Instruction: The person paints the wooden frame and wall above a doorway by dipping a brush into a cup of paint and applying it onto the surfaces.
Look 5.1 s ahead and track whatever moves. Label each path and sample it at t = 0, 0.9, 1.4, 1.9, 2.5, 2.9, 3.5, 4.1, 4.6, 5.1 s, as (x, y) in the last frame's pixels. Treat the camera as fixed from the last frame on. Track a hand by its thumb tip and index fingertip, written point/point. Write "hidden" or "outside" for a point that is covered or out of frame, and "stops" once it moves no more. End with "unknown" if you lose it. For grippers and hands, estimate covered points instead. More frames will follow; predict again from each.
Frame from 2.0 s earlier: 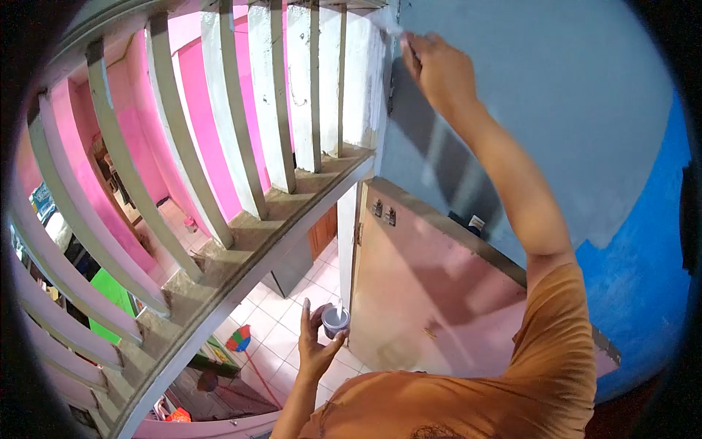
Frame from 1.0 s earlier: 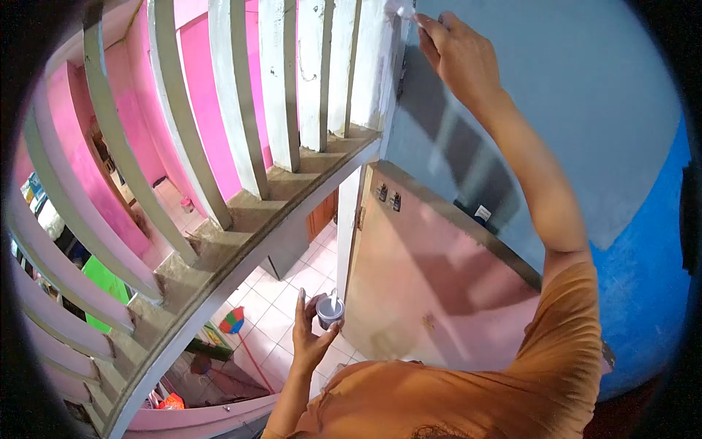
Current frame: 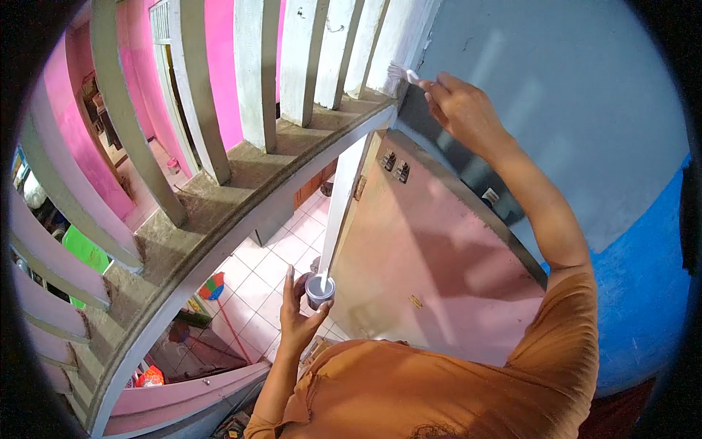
paint brush: (412, 77) (423, 91) (426, 100) (447, 53) (462, 18) outside outside outside outside outside
right hand: (435, 101)/(427, 86) (449, 118)/(438, 98) (450, 122)/(441, 106) (468, 70)/(460, 58) (481, 32)/(477, 20) (498, 0)/outside outside outside outside outside

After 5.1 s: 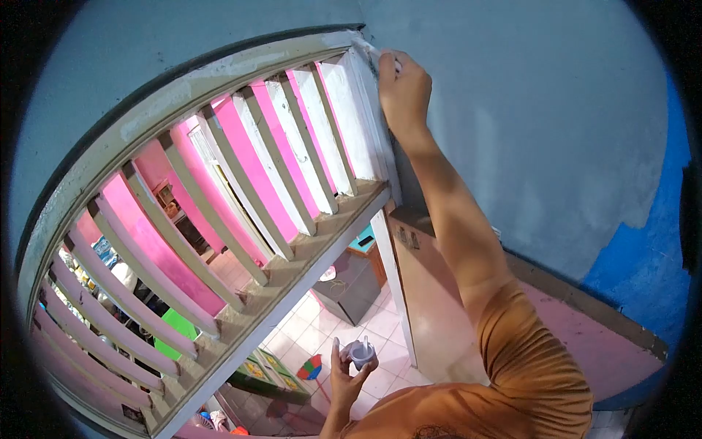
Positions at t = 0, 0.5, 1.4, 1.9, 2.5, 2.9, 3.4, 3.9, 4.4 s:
paint brush: (371, 52) (356, 44) (270, 62) (369, 34) (253, 62) (379, 39) (233, 95) (353, 44) (112, 159)
small paint can with stirrer: (362, 356) (359, 358) (361, 358) (357, 362) (360, 361) (356, 361) (359, 360) (357, 365) (348, 370)
left hand: (371, 365)/(335, 340) (366, 368)/(333, 342) (371, 369)/(333, 345) (366, 373)/(329, 348) (369, 370)/(332, 346) (366, 371)/(331, 347) (369, 370)/(332, 346) (365, 372)/(327, 349) (358, 378)/(320, 357)
right hand: (385, 54)/(381, 57) (361, 49)/(364, 48) (306, 48)/(302, 60) (384, 23)/(385, 42) (282, 45)/(282, 61) (395, 30)/(401, 38) (251, 97)/(252, 90) (366, 37)/(368, 45) (110, 167)/(136, 148)

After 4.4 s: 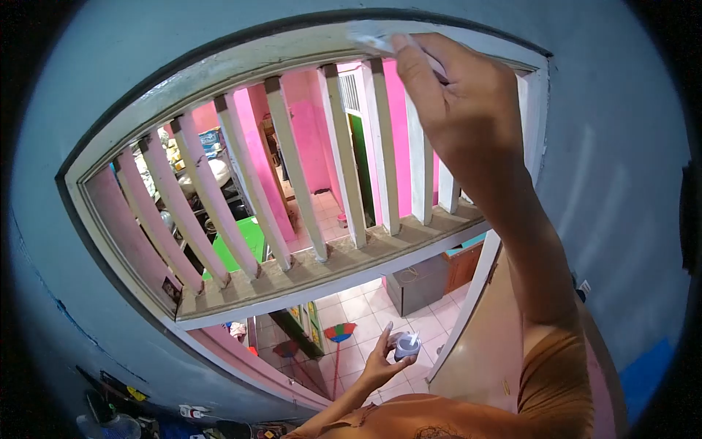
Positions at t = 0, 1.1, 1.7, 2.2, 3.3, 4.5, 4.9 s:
paint brush: (384, 46) (313, 55) (515, 51) hidden (444, 307) (468, 285) (481, 284)
small paint can with stirrer: (407, 348) (407, 349) (407, 346) (415, 328) (431, 321) (438, 308) (442, 305)
left hand: (411, 359)/(390, 324) (413, 360)/(390, 325) (412, 360)/(392, 321) (413, 344)/(396, 300) (432, 339)/(414, 287) (441, 327)/(418, 276) (446, 322)/(423, 272)
right hand: (394, 50)/(404, 54) (322, 75)/(333, 76) (547, 47)/(536, 70) (581, 100)/(585, 131) (451, 307)/(451, 306) (488, 270)/(488, 278) (505, 260)/(505, 276)

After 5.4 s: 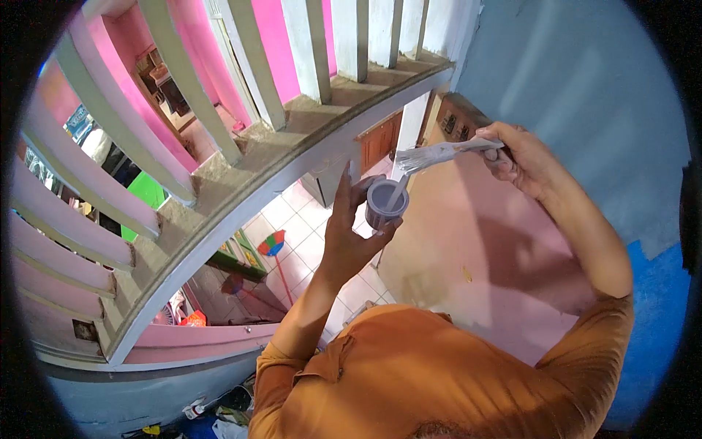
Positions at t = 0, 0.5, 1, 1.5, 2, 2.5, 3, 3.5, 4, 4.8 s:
paint brush: (450, 150) outside hidden hidden hidden hidden hidden hidden hidden hidden
small paint can with stirrer: (386, 204) (377, 215) (368, 232) (361, 239) (359, 241) (355, 242) (347, 247) (340, 257) (334, 263) (321, 270)
left hand: (395, 224)/(347, 161) (385, 233)/(340, 179) (378, 248)/(334, 199) (368, 253)/(326, 207) (368, 256)/(326, 210) (361, 258)/(324, 212) (355, 262)/(316, 218) (348, 271)/(306, 232) (344, 277)/(300, 239) (331, 283)/(284, 248)
right hand: (484, 129)/(488, 146) outside/(536, 3) unknown

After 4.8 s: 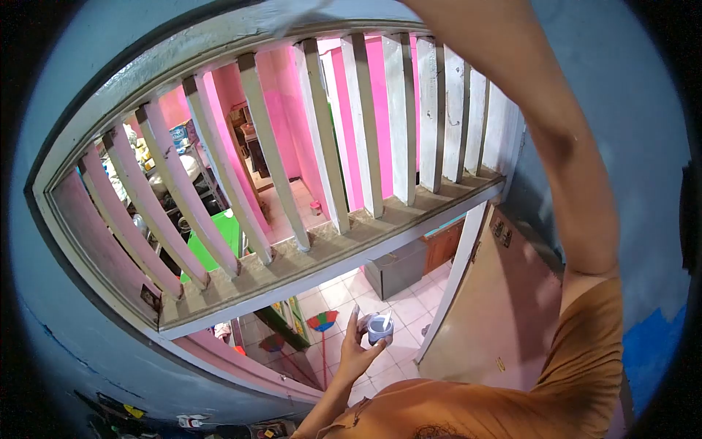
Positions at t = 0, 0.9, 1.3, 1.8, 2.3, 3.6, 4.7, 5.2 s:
paint brush: (302, 5) outside (542, 58) (375, 295) (339, 330) (286, 328) (187, 97) (145, 46)
small paint can with stirrer: (380, 330) (388, 328) (379, 328) (360, 332) (336, 346) (261, 378) (158, 196) (159, 230)
left hand: (385, 342)/(355, 307) (392, 341)/(367, 305) (383, 342)/(354, 304) (370, 345)/(325, 309) (351, 359)/(301, 330) (288, 390)/(202, 363) (158, 197)/(111, 163) (160, 230)/(113, 198)
right hand: outside outside/(431, 2) (564, 54)/(565, 57) (400, 279)/(397, 273) (346, 319)/(355, 316) (292, 285)/(309, 301) (239, 49)/(248, 76) (162, 33)/(172, 33)

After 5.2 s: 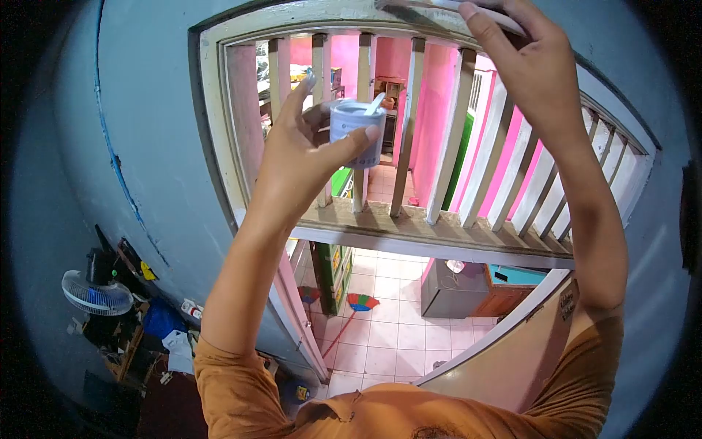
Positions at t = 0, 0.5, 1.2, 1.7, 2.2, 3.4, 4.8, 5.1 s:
paint brush: (444, 4) (405, 6) (437, 10) (552, 43) (243, 25) (334, 6) hidden hidden
small paint can with stirrer: (356, 133) (332, 206) (336, 262) (332, 280) (308, 302) (314, 298) (278, 311) (272, 306)
left hand: (376, 131)/(311, 85) (347, 221)/(291, 149) (345, 283)/(299, 210) (340, 307)/(299, 231) (317, 323)/(276, 260) (323, 320)/(281, 255) (289, 328)/(245, 276) (284, 323)/(241, 272)
right hand: (469, 10)/(465, 12) (445, 26)/(439, 9) (492, 26)/(494, 14) (562, 51)/(576, 55) (281, 5)/outside outside (172, 53)/(199, 38) (204, 36)/(233, 23)

